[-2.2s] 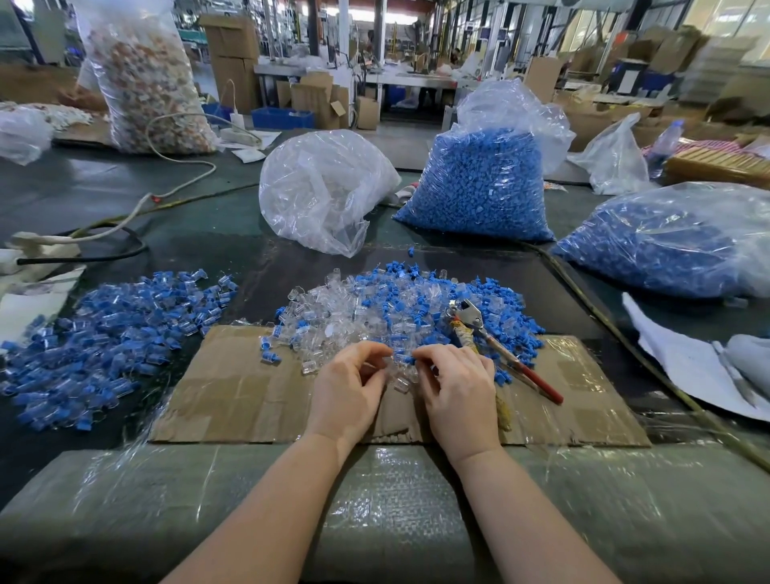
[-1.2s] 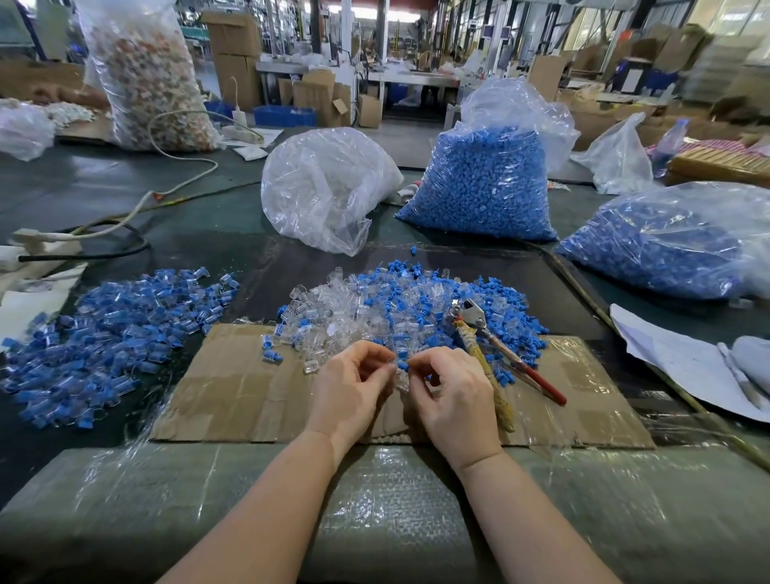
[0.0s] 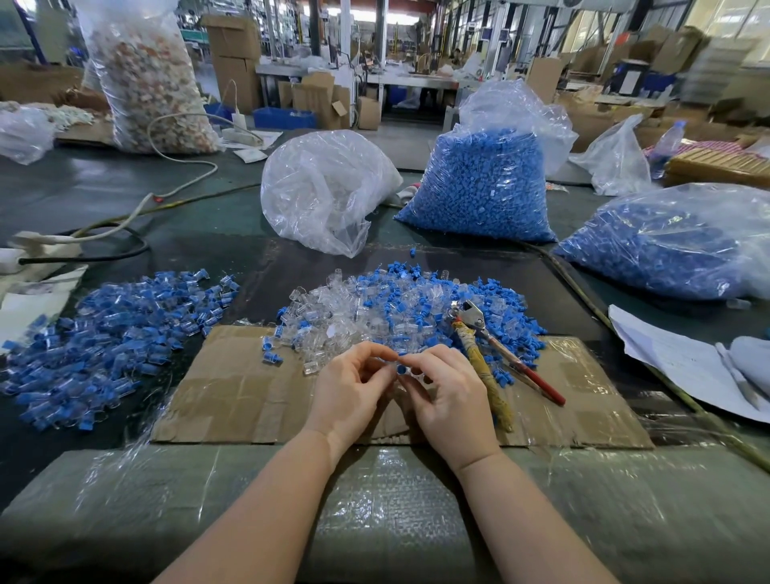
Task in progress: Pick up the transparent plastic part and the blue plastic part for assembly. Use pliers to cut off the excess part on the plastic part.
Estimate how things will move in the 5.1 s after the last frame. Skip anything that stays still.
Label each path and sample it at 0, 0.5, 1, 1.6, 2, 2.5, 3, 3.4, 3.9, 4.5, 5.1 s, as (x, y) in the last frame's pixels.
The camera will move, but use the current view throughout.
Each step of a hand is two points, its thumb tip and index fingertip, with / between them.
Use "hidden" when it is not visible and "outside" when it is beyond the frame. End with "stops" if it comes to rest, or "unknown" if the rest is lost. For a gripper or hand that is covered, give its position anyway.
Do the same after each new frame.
pliers with one red and one wrapped handle: (484, 342) (471, 328) (479, 337) (418, 350) (415, 349) (416, 350) (417, 353) (411, 347) (480, 336) (478, 328) (497, 346)
small transparent plastic parts: (393, 364) (396, 356) (393, 344) (370, 323) (369, 322) (371, 325) (373, 328) (360, 325) hidden hidden hidden
left hand: (394, 366)/(401, 359) (394, 361)/(395, 356) (391, 342)/(393, 338) (367, 326)/(367, 321) (362, 321)/(364, 318) (363, 322)/(364, 319) (365, 329)/(367, 324) (354, 325)/(356, 321) (278, 322)/(277, 309) (427, 377)/(418, 355) (400, 368)/(407, 346)
right hand: (404, 377)/(401, 361) (459, 341)/(479, 319) (477, 350)/(505, 344) (427, 388)/(429, 376) (437, 392)/(426, 375) (435, 396)/(414, 375) (431, 387)/(422, 381) (410, 388)/(403, 363) (462, 348)/(496, 309) (460, 343)/(482, 313) (440, 369)/(429, 375)

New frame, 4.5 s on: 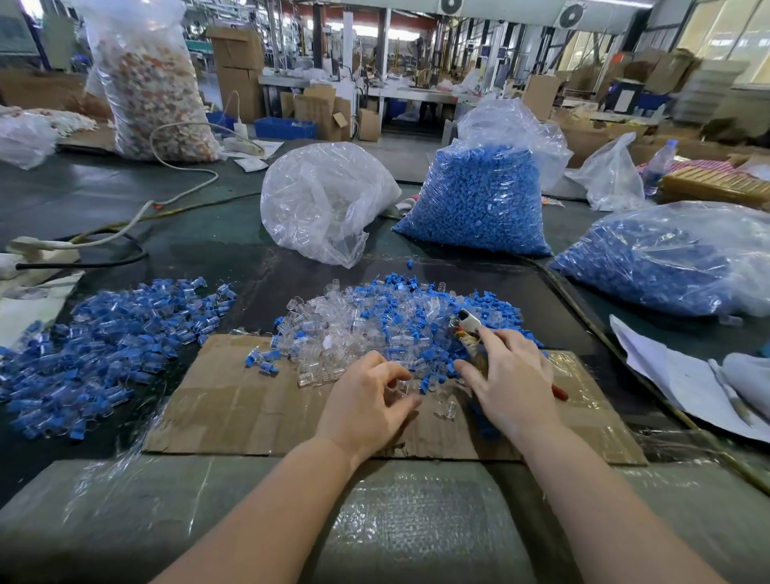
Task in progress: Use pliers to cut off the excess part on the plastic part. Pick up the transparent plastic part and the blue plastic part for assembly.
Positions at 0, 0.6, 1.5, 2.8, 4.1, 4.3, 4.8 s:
pliers with one red and one wrapped handle: (474, 341) (492, 360) stops
small transparent plastic parts: (401, 388) (393, 377) (397, 378) (389, 375) stops
small blue plastic parts: hidden hidden (422, 372) (424, 369) (403, 376) stops
left hand: (423, 390)/(413, 368) (396, 380)/(403, 358) (398, 373)/(399, 370) (391, 373)/(394, 374) (393, 378)/(398, 374) stops
right hand: (455, 356)/(478, 326) (435, 382)/(425, 387) (431, 368)/(423, 367) (434, 384)/(434, 383) (401, 381)/(411, 393) (397, 381)/(409, 392) (388, 389)/(395, 374)

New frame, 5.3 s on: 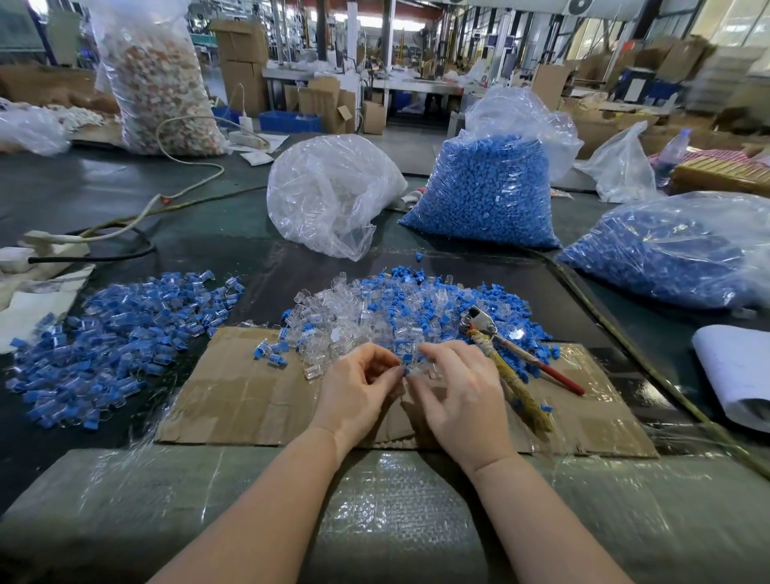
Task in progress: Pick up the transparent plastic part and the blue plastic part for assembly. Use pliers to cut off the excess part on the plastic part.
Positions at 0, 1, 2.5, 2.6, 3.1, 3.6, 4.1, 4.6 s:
pliers with one red and one wrapped handle: (500, 353) (487, 321) (422, 356) (421, 355) (465, 339) (493, 340) (491, 344) (497, 348)
small transparent plastic parts: (402, 366) (393, 334) (384, 332) (384, 331) (296, 322) hidden hidden hidden
left hand: (402, 369)/(404, 366) (390, 334)/(391, 331) (376, 332)/(379, 331) (376, 331)/(378, 330) (287, 321)/(289, 315) (450, 379)/(456, 366) (476, 399)/(497, 392) (421, 350)/(420, 323)
right hand: (414, 370)/(421, 348) (482, 326)/(499, 342) (433, 376)/(429, 379) (433, 374)/(426, 381) (452, 366)/(469, 333) (475, 350)/(503, 319) (475, 351)/(502, 319) (452, 346)/(446, 320)

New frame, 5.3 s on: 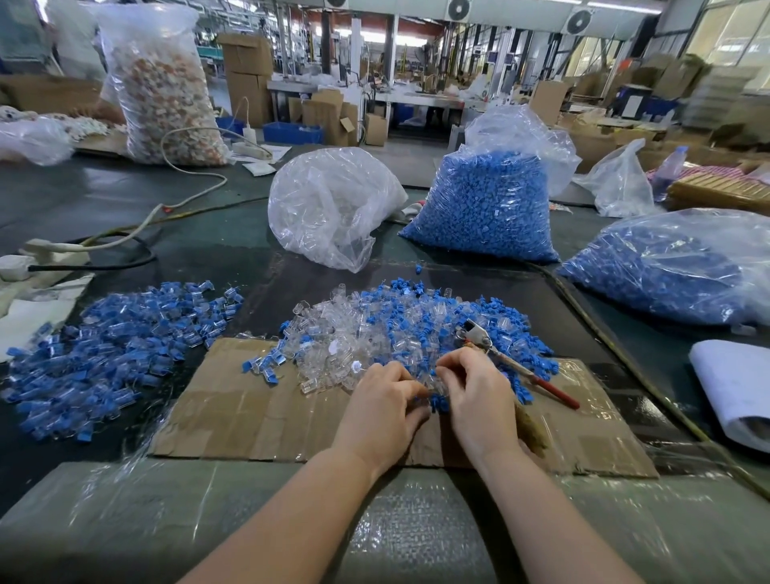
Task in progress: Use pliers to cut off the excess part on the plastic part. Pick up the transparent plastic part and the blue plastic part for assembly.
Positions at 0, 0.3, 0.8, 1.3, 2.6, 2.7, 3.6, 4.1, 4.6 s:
pliers with one red and one wrapped handle: (500, 360) (500, 360) (500, 360) (500, 360) (500, 360) (500, 360) (479, 340) (419, 347) (418, 344)
small transparent plastic parts: (426, 399) (407, 381) (394, 374) (402, 383) (401, 380) (403, 380) (397, 344) (386, 336) (390, 318)
small blue plastic parts: (438, 366) (432, 370) (421, 373) (409, 382) (407, 384) hidden hidden hidden hidden
left hand: (436, 400)/(435, 377) (419, 378)/(410, 367) (399, 377)/(403, 367) (399, 382)/(405, 379) (401, 380)/(407, 378) (402, 379)/(405, 376) (393, 344)/(399, 346) (382, 336)/(385, 337) (384, 314)/(389, 316)
right hand: (439, 365)/(435, 364) (433, 371)/(430, 368) (424, 375)/(425, 380) (410, 388)/(419, 399) (396, 384)/(400, 378) (406, 390)/(411, 366) (476, 352)/(494, 357) (434, 367)/(436, 376) (413, 393)/(396, 341)

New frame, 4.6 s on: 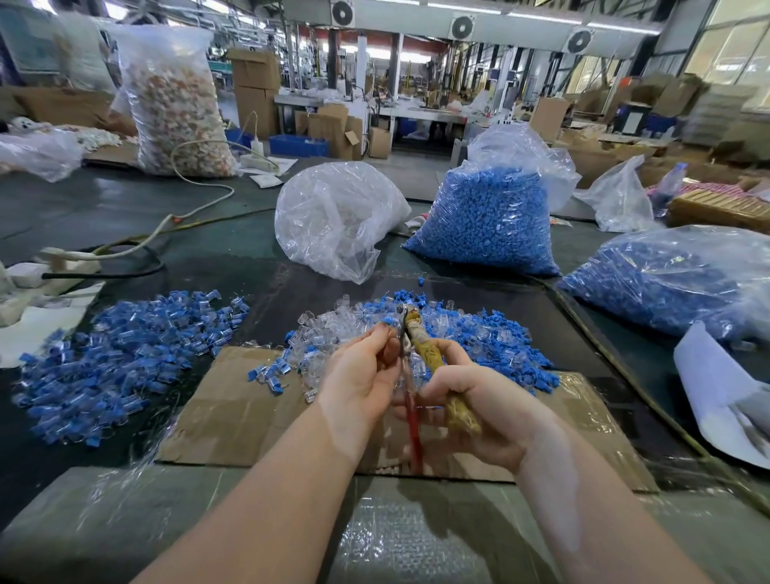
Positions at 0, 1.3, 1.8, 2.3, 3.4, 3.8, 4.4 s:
pliers with one red and one wrapped handle: (421, 356) (417, 367) (439, 357) (481, 362) (493, 373) stops
small transparent plastic parts: (393, 330) (376, 341) (303, 337) hidden hidden hidden hidden
left hand: (388, 326)/(393, 328) (370, 338)/(376, 340) (297, 333)/(302, 334) (339, 349)/(341, 333) (403, 387)/(401, 373) (402, 387)/(400, 383) (408, 393)/(410, 374)
right hand: (416, 404)/(400, 353) (427, 417)/(404, 391) (438, 401)/(434, 357) (470, 375)/(502, 341) (418, 394)/(418, 396) (416, 398)/(422, 391) (420, 407)/(416, 390)

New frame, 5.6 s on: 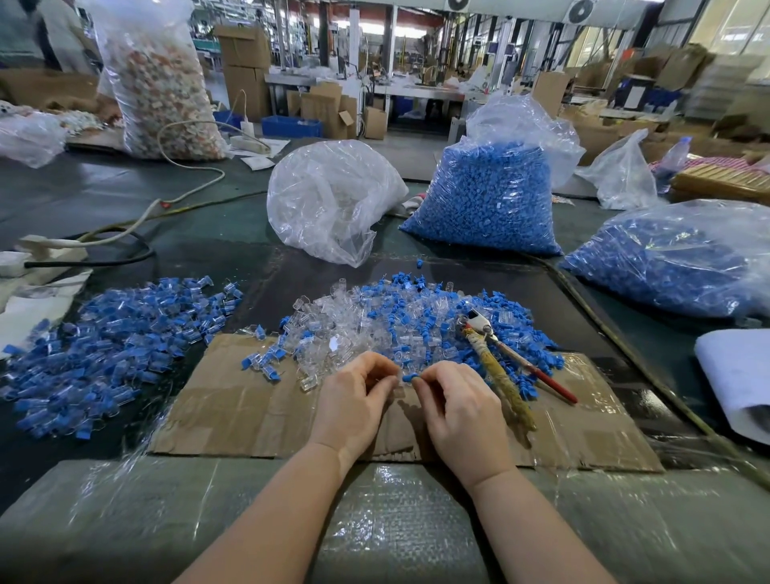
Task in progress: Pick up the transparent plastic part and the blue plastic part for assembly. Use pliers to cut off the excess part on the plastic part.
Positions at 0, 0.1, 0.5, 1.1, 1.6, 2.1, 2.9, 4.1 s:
pliers with one red and one wrapped handle: (496, 355) (496, 355) (496, 355) (496, 355) (496, 355) (496, 355) (490, 349) (411, 353)
small transparent plastic parts: (398, 376) (399, 376) (401, 381) (400, 380) (401, 380) (400, 380) (398, 366) (364, 331)
left hand: (396, 376)/(404, 374) (396, 378)/(402, 377) (398, 381)/(405, 377) (398, 379)/(405, 375) (402, 381)/(403, 377) (402, 382)/(403, 378) (397, 365)/(398, 365) (357, 330)/(360, 332)
right hand: (417, 378)/(424, 389) (417, 377)/(424, 390) (408, 386)/(421, 393) (401, 380)/(415, 388) (405, 385)/(417, 383) (398, 395)/(409, 382) (492, 369)/(517, 360) (433, 402)/(410, 387)

